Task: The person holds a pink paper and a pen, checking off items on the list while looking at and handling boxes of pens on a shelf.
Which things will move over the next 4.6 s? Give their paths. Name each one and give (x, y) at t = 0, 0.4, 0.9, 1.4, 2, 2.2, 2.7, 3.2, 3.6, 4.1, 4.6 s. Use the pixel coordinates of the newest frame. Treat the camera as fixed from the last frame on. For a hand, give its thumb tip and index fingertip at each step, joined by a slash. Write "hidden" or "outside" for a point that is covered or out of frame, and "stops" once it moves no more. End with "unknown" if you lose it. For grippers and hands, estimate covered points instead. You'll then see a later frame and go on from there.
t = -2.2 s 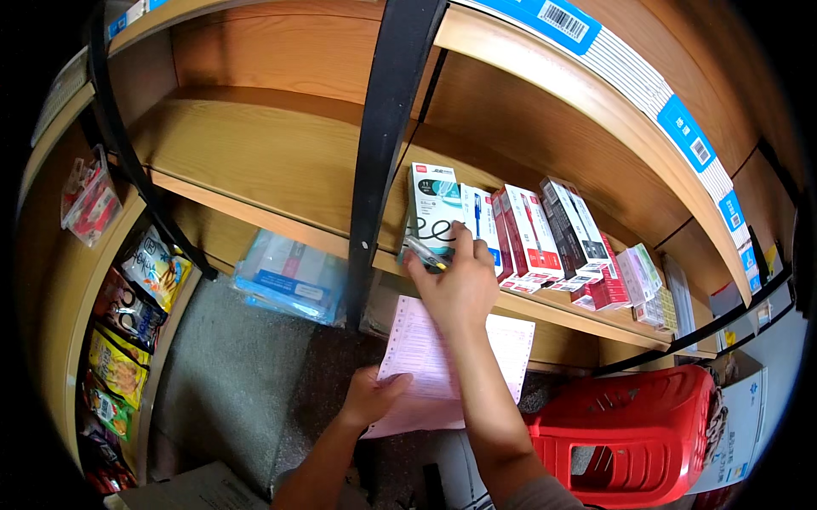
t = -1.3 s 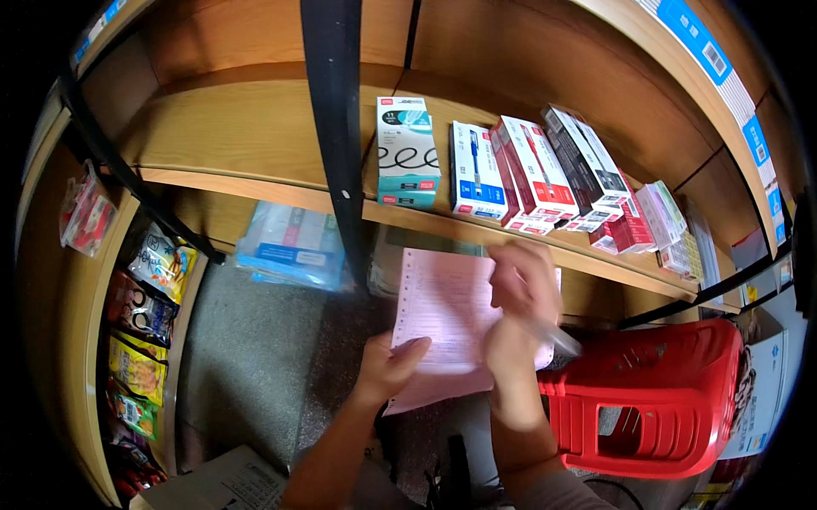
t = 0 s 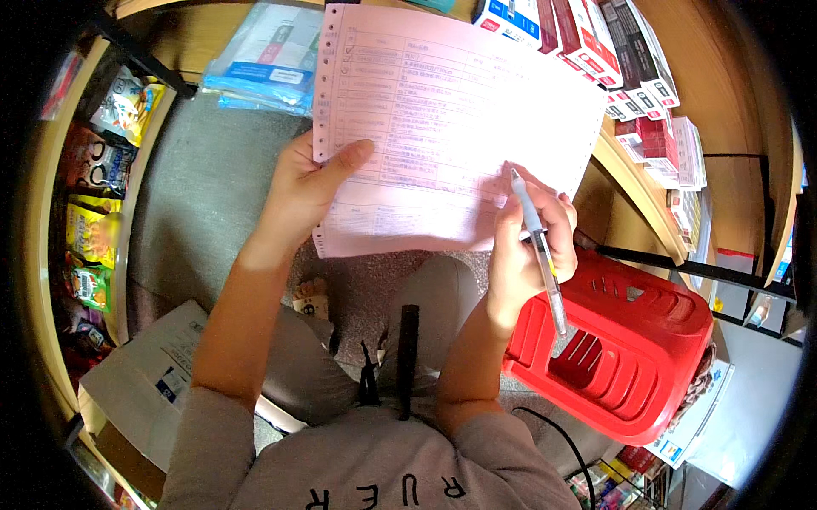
pink paper checklist: (449, 134) (453, 138) (459, 145) (463, 140) (465, 149) (470, 153) (469, 154) (465, 154) (463, 158) (467, 159) (470, 252)
clear gel pen with grey grip: (540, 252) (563, 266) (607, 266) (605, 260) (596, 261) (590, 262) (585, 262) (582, 259) (582, 263) (601, 260) (605, 308)
left hand: (368, 146)/(375, 134) (375, 151)/(382, 141) (380, 154)/(386, 144) (383, 159)/(393, 145) (383, 166)/(393, 148) (384, 167)/(391, 150) (376, 165)/(383, 147) (378, 166)/(385, 146) (376, 169)/(387, 150) (373, 165)/(381, 147) (385, 219)/(390, 202)
right hand: (520, 199)/(528, 194) (543, 218)/(553, 212) (595, 221)/(612, 219) (584, 220)/(591, 214) (569, 220)/(577, 216) (563, 218)/(573, 214) (554, 215)/(567, 213) (552, 212)/(566, 210) (554, 214)/(566, 210) (586, 224)/(591, 218) (591, 283)/(589, 264)

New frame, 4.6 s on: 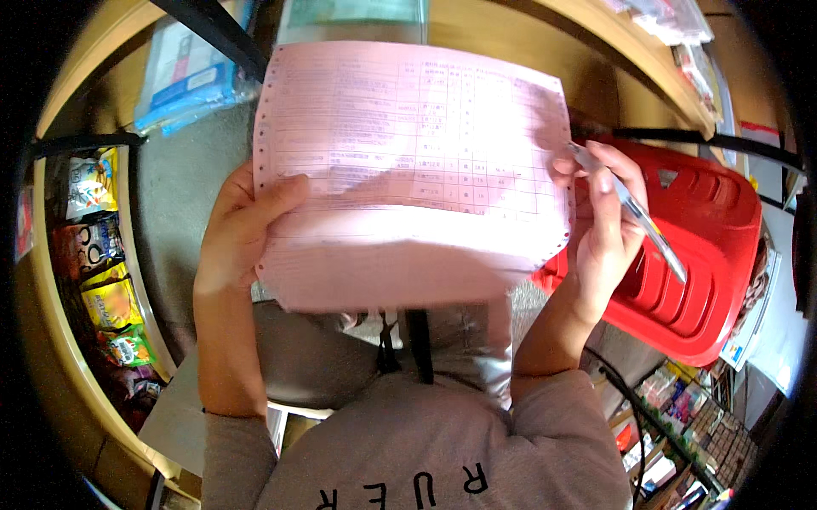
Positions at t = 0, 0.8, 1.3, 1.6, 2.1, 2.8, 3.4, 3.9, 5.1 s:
pink paper checklist: (411, 176) (417, 246) (408, 260) (410, 265) (410, 266) (410, 267) (411, 265) (408, 231) (410, 65)
clear gel pen with grey grip: (632, 208) (516, 249) (521, 255) (522, 254) (520, 263) (521, 264) (535, 256) (524, 225) (629, 151)
left hand: (299, 175)/(309, 152) (363, 237)/(365, 225) (353, 246)/(354, 234) (355, 252)/(357, 238) (359, 258)/(361, 244) (362, 258)/(363, 244) (359, 255)/(361, 241) (342, 238)/(345, 217) (305, 128)/(313, 95)
right hand: (602, 175)/(594, 149) (478, 235)/(484, 231) (478, 245)/(485, 242) (480, 245)/(485, 242) (480, 251)/(486, 251) (479, 252)/(483, 250) (512, 235)/(509, 232) (518, 208)/(515, 203) (584, 95)/(573, 67)

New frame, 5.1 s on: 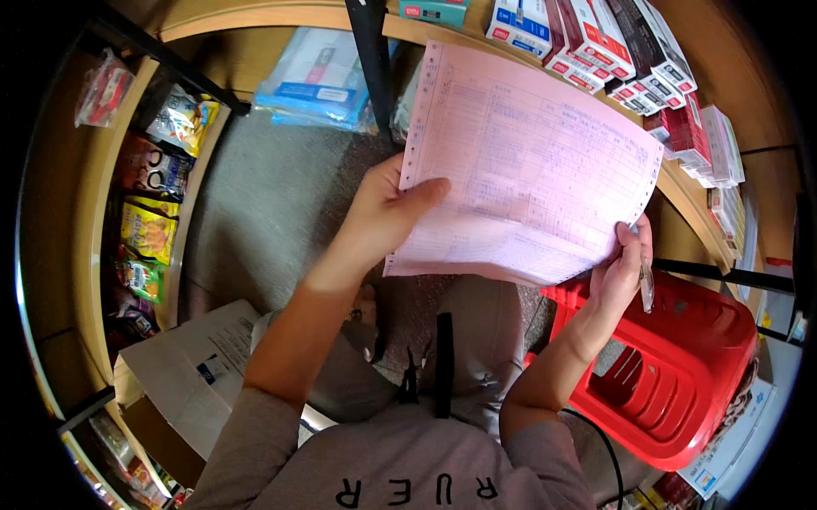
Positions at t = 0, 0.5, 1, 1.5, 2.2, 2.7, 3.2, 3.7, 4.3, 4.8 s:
pink paper checklist: (521, 172) (535, 177) (538, 186) (540, 184) (529, 187) (517, 195) (513, 190) (526, 189) (523, 182) (524, 181)
clear gel pen with grey grip: (646, 270) (652, 283) (645, 293) (644, 301) (642, 301) (638, 298) (593, 318) (486, 272) stops
left hand: (442, 187)/(452, 166) (464, 190)/(475, 165) (454, 195)/(463, 173) (450, 203)/(463, 182) (437, 209)/(454, 178) (441, 210)/(461, 181) (447, 211)/(465, 180) (441, 220)/(467, 180) (437, 222)/(462, 183) (439, 218)/(465, 188)
right hand: (625, 224)/(623, 202) (635, 238)/(634, 219) (629, 245)/(630, 230) (628, 253)/(630, 235) (625, 255)/(628, 236) (625, 253)/(628, 232) (602, 279)/(631, 247) (473, 232)/(484, 221) (461, 233)/(472, 219) (461, 230)/(474, 218)

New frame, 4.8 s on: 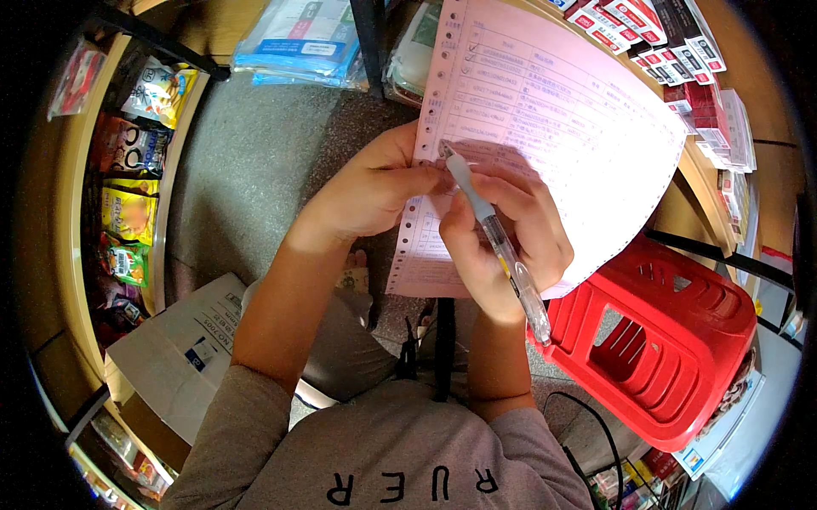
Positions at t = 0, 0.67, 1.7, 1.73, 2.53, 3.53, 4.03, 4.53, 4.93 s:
clear gel pen with grey grip: (499, 242) (502, 238) (508, 233) (511, 235) (659, 269) (646, 280) (639, 286) (638, 285) (634, 281)
left hand: (442, 179)/(472, 145) (441, 176)/(469, 149) (450, 173)/(474, 149) (450, 172)/(474, 147) (442, 179)/(469, 132) (461, 156)/(462, 122) (461, 158)/(467, 134) (465, 164)/(468, 139) (464, 157)/(465, 132)
right hand: (470, 194)/(487, 181) (472, 187)/(485, 174) (474, 196)/(492, 183) (475, 198)/(494, 184) (643, 225)/(647, 201) unknown

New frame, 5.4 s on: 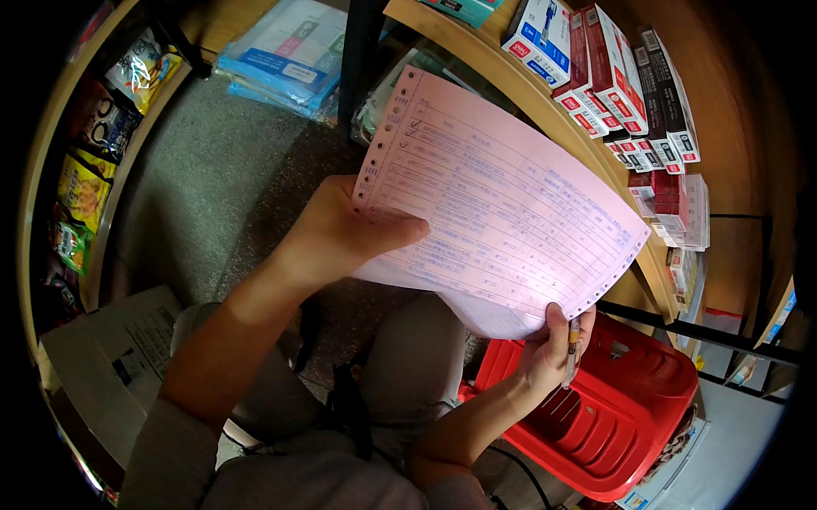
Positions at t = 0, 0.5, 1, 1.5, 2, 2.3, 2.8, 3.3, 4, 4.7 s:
pink paper checklist: (495, 204) (492, 205) (498, 200) (480, 206) (463, 185) (454, 180) (456, 183) (447, 175) (449, 183) (448, 194)
clear gel pen with grey grip: (572, 353) (573, 347) (573, 363) (602, 330) (632, 129) (629, 130) (626, 159) (622, 123) (625, 332) (618, 337)
red and white pen box: (618, 70) (618, 70) (618, 70) (618, 70) (618, 70) (618, 70) (618, 70) (609, 69) (590, 218) (554, 227)
left hand: (419, 229)/(426, 204) (419, 226)/(428, 201) (409, 220)/(414, 201) (395, 210)/(405, 187) (382, 195)/(384, 172) (384, 190)/(393, 169) (396, 193)/(403, 174) (393, 189)/(402, 163) (404, 187)/(410, 167) (406, 189)/(411, 168)
right hand: (557, 309)/(576, 282) (558, 305)/(575, 282) (579, 308)/(578, 294) (609, 290)/(627, 287) (626, 134)/(634, 98) (623, 132)/(628, 99) (595, 131)/(625, 112) (572, 87)/(644, 131) (572, 307)/(631, 312) (560, 324)/(618, 322)

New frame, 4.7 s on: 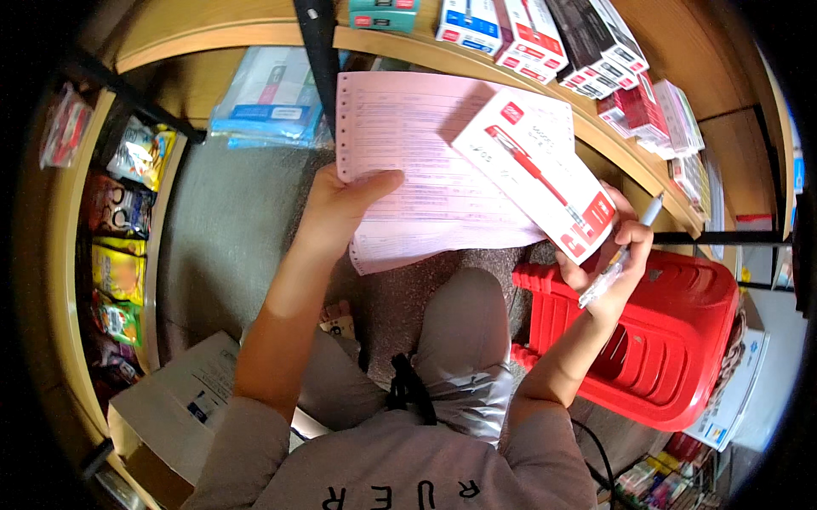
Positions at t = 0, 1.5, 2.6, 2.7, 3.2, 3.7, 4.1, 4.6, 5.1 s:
pink paper checklist: (434, 172) (433, 175) (446, 164) (447, 163) (446, 163) (449, 164) (448, 164) (451, 167) (453, 175)
clear gel pen with grey grip: (622, 252) (622, 250) (640, 261) (640, 261) (641, 268) (642, 271) (643, 272) (637, 271) (635, 271)
red and white pen box: (534, 172) (533, 171) (577, 168) (577, 167) (583, 169) (586, 172) (585, 173) (570, 170) (565, 173)
left hand: (398, 178)/(399, 161) (393, 179)/(397, 160) (404, 186)/(407, 163) (406, 187)/(409, 162) (412, 185)/(414, 164) (414, 187)/(417, 169) (414, 188)/(418, 167) (412, 182)/(412, 162) (411, 187)/(412, 163)
right hand: (563, 253)/(619, 239) (560, 251)/(620, 235) (584, 249)/(643, 236) (586, 248)/(645, 237) (587, 252)/(645, 244) (589, 251)/(647, 247) (587, 252)/(646, 247) (579, 254)/(642, 247) (575, 255)/(638, 249)

